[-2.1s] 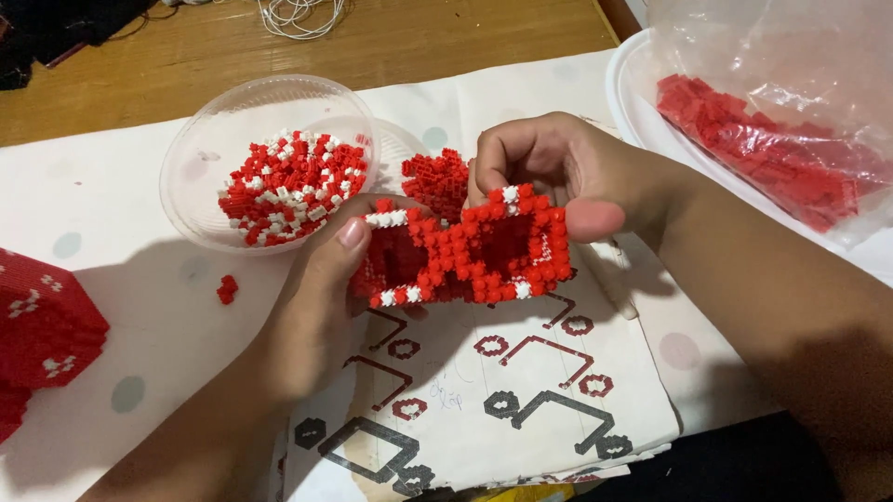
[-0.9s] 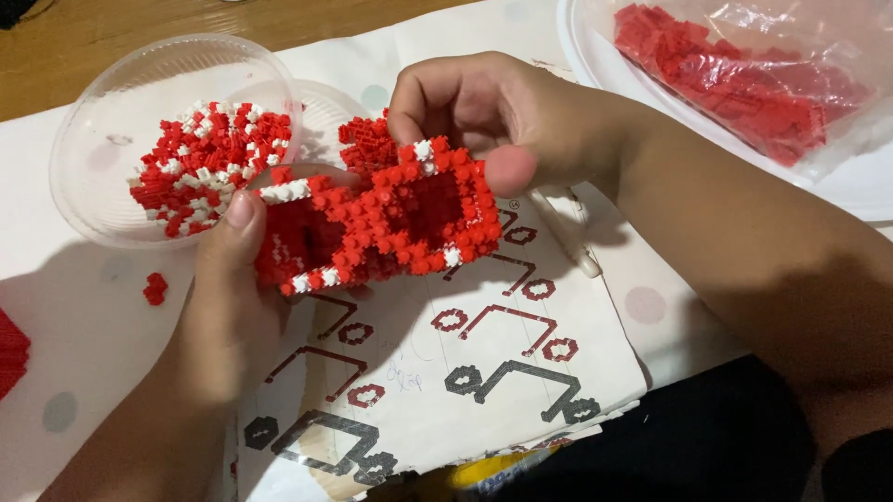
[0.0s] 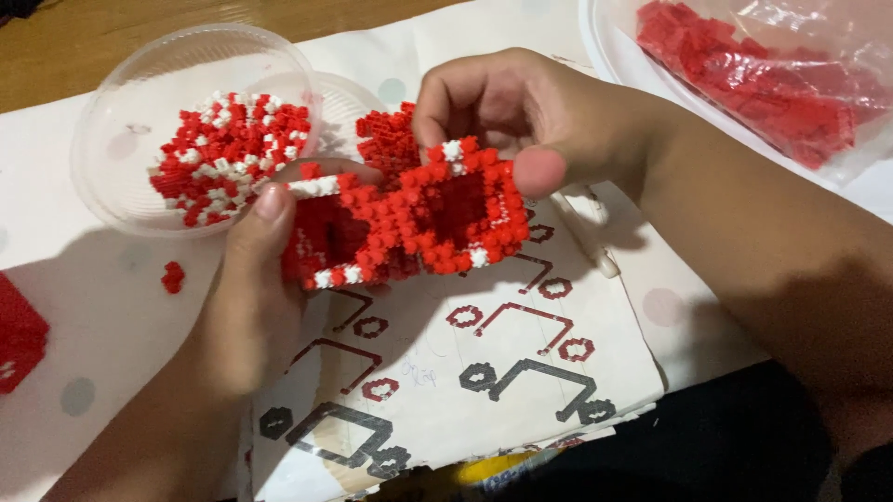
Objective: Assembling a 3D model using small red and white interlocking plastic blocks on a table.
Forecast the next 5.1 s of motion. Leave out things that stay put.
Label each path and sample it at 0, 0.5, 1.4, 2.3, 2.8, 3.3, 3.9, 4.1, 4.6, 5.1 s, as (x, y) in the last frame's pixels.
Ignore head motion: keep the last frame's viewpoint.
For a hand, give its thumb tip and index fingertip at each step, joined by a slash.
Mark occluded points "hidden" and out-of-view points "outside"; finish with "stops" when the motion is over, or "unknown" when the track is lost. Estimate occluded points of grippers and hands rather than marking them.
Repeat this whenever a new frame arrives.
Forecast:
red and white hollow block assembly (larger): (467, 208) (467, 206) (462, 201) (467, 205) (474, 214) (484, 223) (486, 214) (482, 211) (449, 189) (465, 207)
red and white hollow block assembly (smaller): (339, 230) (338, 230) (340, 224) (342, 227) (359, 258) (394, 282) (378, 250) (355, 243) (317, 223) (292, 222)
left hand: (270, 189)/(376, 176) (274, 188)/(381, 182) (272, 185)/(375, 178) (265, 183)/(374, 183) (321, 215)/(395, 209) (378, 254)/(399, 221) (364, 227)/(392, 189) (339, 223)/(369, 173) (381, 262)/(363, 183) (454, 312)/(380, 155)
right hand: (552, 180)/(445, 155) (509, 198)/(445, 157) (543, 144)/(465, 163) (536, 159)/(463, 169) (505, 208)/(472, 180) (518, 222)/(488, 182) (516, 208)/(503, 174) (509, 203)/(498, 172) (467, 133)/(460, 163) (473, 91)/(429, 152)

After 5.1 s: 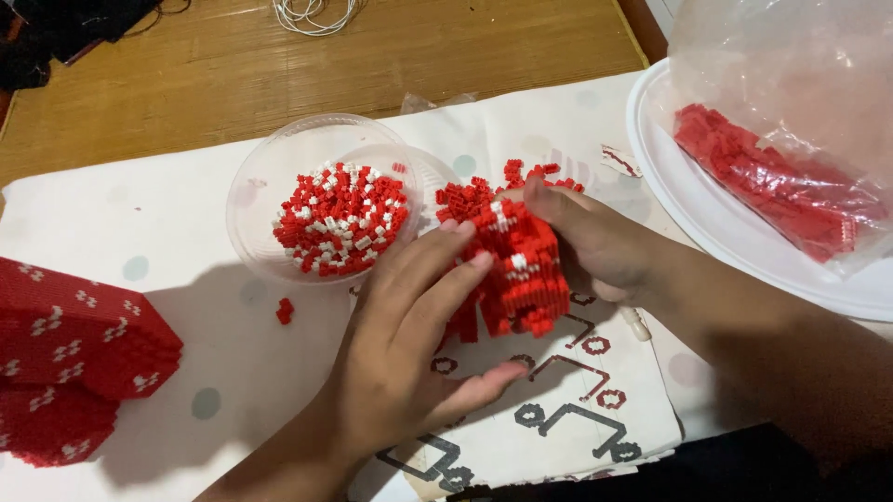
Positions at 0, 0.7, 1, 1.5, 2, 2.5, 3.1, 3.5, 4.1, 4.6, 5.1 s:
red and white hollow block assembly (larger): (519, 268) (516, 300) (494, 295) (488, 296) (510, 284) (517, 306) (514, 301) (495, 283) (498, 267) (468, 281) (460, 254)
small red block wall section: hidden hidden hidden hidden hidden hidden hidden hidden hidden (544, 304) (560, 281)
left hand: (523, 362)/(484, 256) (529, 380)/(481, 230) (507, 370)/(462, 225) (522, 369)/(467, 223) (524, 374)/(483, 270) (513, 398)/(482, 306) (525, 395)/(463, 216) (515, 340)/(456, 240) (497, 344)/(459, 230) (497, 327)/(461, 214) (491, 309)/(451, 192)
right hand: (534, 184)/(486, 217) (604, 206)/(492, 262) (529, 368)/(507, 197) (508, 364)/(508, 220) (514, 363)/(530, 240) (521, 361)/(539, 230) (512, 359)/(535, 230) (490, 323)/(514, 215) (494, 322)/(512, 202) (491, 325)/(489, 220) (519, 303)/(552, 242)

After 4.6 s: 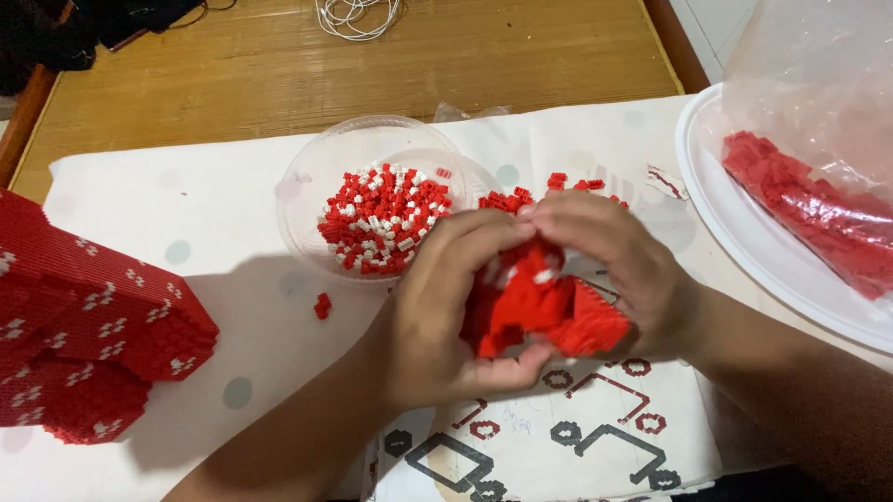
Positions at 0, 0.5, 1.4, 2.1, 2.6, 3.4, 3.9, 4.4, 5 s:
red and white hollow block assembly (larger): (519, 296) (517, 268) (467, 239) (506, 298) (526, 302) (540, 313) (522, 274) (515, 257) (514, 289)
small red block wall section: (593, 323) (612, 303) (602, 264) (587, 310) (577, 306) (578, 317) hidden hidden hidden
left hand: (547, 344)/(526, 229) (542, 325)/(515, 207) (475, 301)/(452, 203) (536, 347)/(504, 253) (552, 366)/(509, 266) (563, 366)/(526, 294) (547, 338)/(460, 206) (553, 367)/(492, 203) (539, 352)/(509, 218)
right hand: (532, 341)/(545, 236) (566, 321)/(610, 263) (604, 310)/(600, 233) (640, 325)/(606, 268) (631, 318)/(607, 268) (630, 331)/(612, 277) (596, 329)/(570, 214) (602, 301)/(554, 230) (566, 370)/(565, 273)

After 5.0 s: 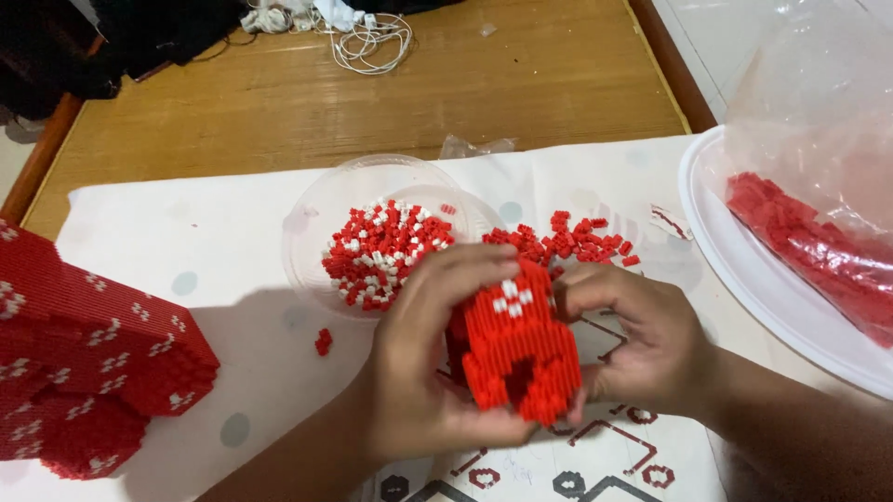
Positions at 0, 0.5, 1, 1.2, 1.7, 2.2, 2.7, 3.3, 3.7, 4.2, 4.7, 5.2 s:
red and white hollow block assembly (larger): (516, 339) (513, 391) (512, 390) (517, 393) (572, 384) (578, 394) (535, 372) (585, 384) outside outside (564, 397) (564, 385)
left hand: (542, 405)/(512, 271) (543, 463)/(517, 326) (542, 454)/(523, 319) (541, 471)/(525, 320) (512, 471)/(517, 281) (527, 397)/(518, 325) (522, 362)/(479, 287) (498, 487)/(497, 305) outside outside (558, 407)/(540, 361) (509, 401)/(503, 339)
right hand: (570, 424)/(569, 320) (533, 419)/(544, 302) (540, 413)/(553, 317) (541, 407)/(557, 316) (604, 426)/(602, 296) (579, 399)/(611, 308) (573, 419)/(570, 289) (580, 442)/(611, 302) outside/(661, 440) outside/(656, 488) (664, 483)/(703, 400) outside/(685, 411)

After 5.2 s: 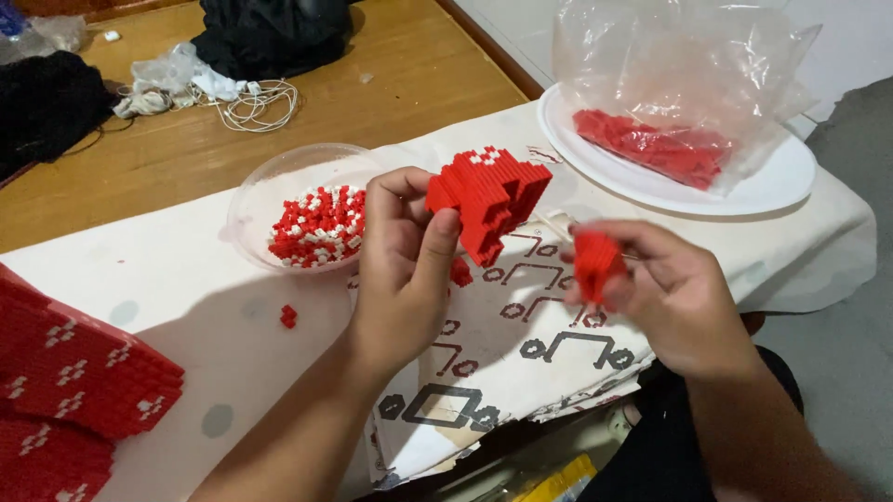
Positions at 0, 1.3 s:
red and white hollow block assembly (larger): (487, 198) (507, 289)
small red block wall section: (597, 266) (579, 309)
left hand: (455, 220)/(440, 184) (483, 264)/(527, 229)
right hand: (606, 289)/(577, 229) (560, 362)/(589, 293)

